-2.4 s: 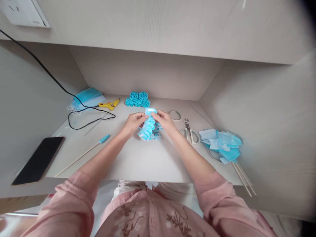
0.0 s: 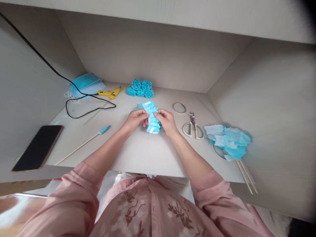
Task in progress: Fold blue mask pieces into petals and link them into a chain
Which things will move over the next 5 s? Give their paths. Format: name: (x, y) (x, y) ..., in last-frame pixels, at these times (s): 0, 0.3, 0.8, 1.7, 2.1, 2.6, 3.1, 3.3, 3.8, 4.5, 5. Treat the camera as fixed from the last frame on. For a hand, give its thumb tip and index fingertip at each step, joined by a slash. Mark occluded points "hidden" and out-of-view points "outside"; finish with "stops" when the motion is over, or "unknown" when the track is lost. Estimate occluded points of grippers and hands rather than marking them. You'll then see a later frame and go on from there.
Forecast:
chain of folded blue mask petals: (153, 117) (150, 113) (152, 115) (152, 114) (152, 112) (138, 100) (125, 94) (130, 102) (156, 118) (154, 109) (153, 111)
pile of small folded blue petals: (159, 128) (159, 128) (159, 128) (159, 128) (159, 128) (159, 128) (151, 123) (151, 125) (159, 141) stops
left hand: (152, 115)/(147, 118) (149, 111)/(145, 115) (152, 115)/(146, 118) (150, 114)/(147, 117) (149, 110)/(148, 115) (137, 104)/(134, 107) (124, 98)/(123, 103) (128, 104)/(128, 107) (152, 119)/(150, 122) (153, 113)/(152, 115) (148, 111)/(153, 116)
right hand: (154, 113)/(157, 118) (156, 110)/(154, 116) (154, 113)/(156, 119) (157, 110)/(158, 118) (154, 113)/(156, 117) (162, 106)/(156, 107) (138, 111)/(138, 103) (139, 117)/(138, 111) (162, 133)/(158, 127) (166, 109)/(160, 114) (158, 121)/(160, 125)

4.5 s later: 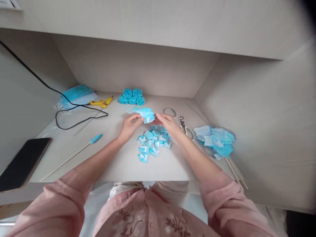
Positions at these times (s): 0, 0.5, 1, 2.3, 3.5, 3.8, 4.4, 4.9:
chain of folded blue mask petals: (145, 115) (144, 117) (146, 124) (148, 126) (142, 116) stops
left hand: (144, 118)/(143, 120) (139, 117)/(144, 121) (144, 122)/(143, 128) (148, 126)/(143, 131) (143, 123)/(142, 118) (142, 122)/(143, 120) (144, 124)/(142, 118) (143, 123)/(142, 117)
right hand: (156, 115)/(151, 119) (149, 126)/(151, 130) (153, 120)/(149, 124) (152, 123)/(150, 121) (150, 126)/(147, 122) (150, 126)/(148, 121) (151, 123)/(149, 125) (151, 124)/(150, 126)

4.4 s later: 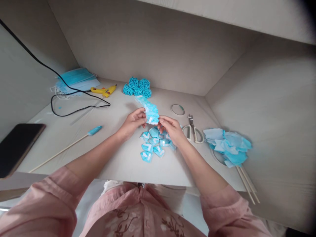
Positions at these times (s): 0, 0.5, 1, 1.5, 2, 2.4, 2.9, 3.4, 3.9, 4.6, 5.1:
chain of folded blue mask petals: (151, 111) (150, 111) (153, 117) (159, 112) (156, 113) (157, 112) (156, 114) (158, 113) (154, 117) (156, 119) (155, 120)
left hand: (151, 120)/(148, 112) (149, 119)/(148, 111) (150, 120)/(151, 113) (153, 122)/(152, 124) (153, 122)/(154, 124) (156, 123)/(154, 123) (156, 123)/(151, 125) (152, 116)/(149, 123) (151, 116)/(150, 120) (153, 120)/(152, 123) (151, 119)/(150, 123)
right hand: (159, 119)/(155, 121) (158, 120)/(156, 122) (154, 125)/(160, 130) (159, 119)/(164, 126) (156, 120)/(160, 127) (156, 120)/(162, 127) (155, 122)/(161, 128) (159, 119)/(162, 126) (156, 122)/(159, 128) stops

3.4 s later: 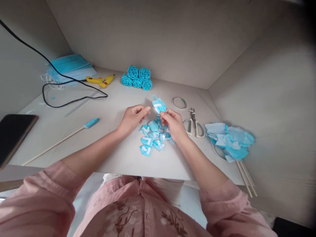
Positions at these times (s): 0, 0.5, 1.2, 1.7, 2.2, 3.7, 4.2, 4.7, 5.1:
chain of folded blue mask petals: (159, 105) (155, 109) (157, 112) (156, 113) (159, 110) (157, 110) (158, 111) (158, 110) (156, 113)
left hand: (152, 108)/(149, 115) (152, 108)/(150, 113) (153, 112)/(152, 116) (152, 111)/(150, 116) (154, 114)/(153, 118) (151, 116)/(152, 117) (152, 115)/(152, 116) (151, 110)/(148, 113) (156, 118)/(149, 121)

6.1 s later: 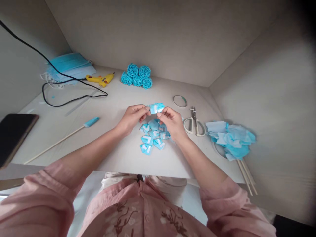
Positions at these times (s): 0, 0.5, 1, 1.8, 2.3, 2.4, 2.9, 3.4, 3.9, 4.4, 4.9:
chain of folded blue mask petals: (157, 108) (154, 106) (154, 110) (155, 109) (155, 109) (155, 109) (157, 114) (155, 117) stops
left hand: (152, 108)/(149, 116) (153, 110)/(147, 116) (151, 111)/(146, 117) (148, 105)/(144, 109) (152, 114)/(154, 113) (152, 114)/(155, 113) (155, 113)/(153, 113) (152, 114)/(152, 116) stops
right hand: (156, 113)/(161, 118) (153, 115)/(157, 119) (157, 112)/(158, 117) (158, 111)/(162, 120) (158, 110)/(163, 119) (159, 108)/(161, 118) (157, 114)/(156, 110) (156, 115)/(155, 116) stops

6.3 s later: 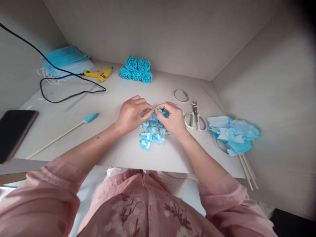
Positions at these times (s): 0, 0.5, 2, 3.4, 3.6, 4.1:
chain of folded blue mask petals: (155, 114) (155, 114) (162, 105) (157, 105) (156, 105) (152, 101)
left hand: (153, 110)/(152, 112) (150, 109)/(151, 114) (152, 102)/(149, 110) (155, 105)/(153, 111) (156, 110)/(151, 114) (152, 107)/(148, 109)
right hand: (156, 110)/(155, 112) (155, 111)/(155, 112) (166, 102)/(163, 99) (157, 108)/(160, 94) (158, 109)/(160, 95) (159, 107)/(157, 110)

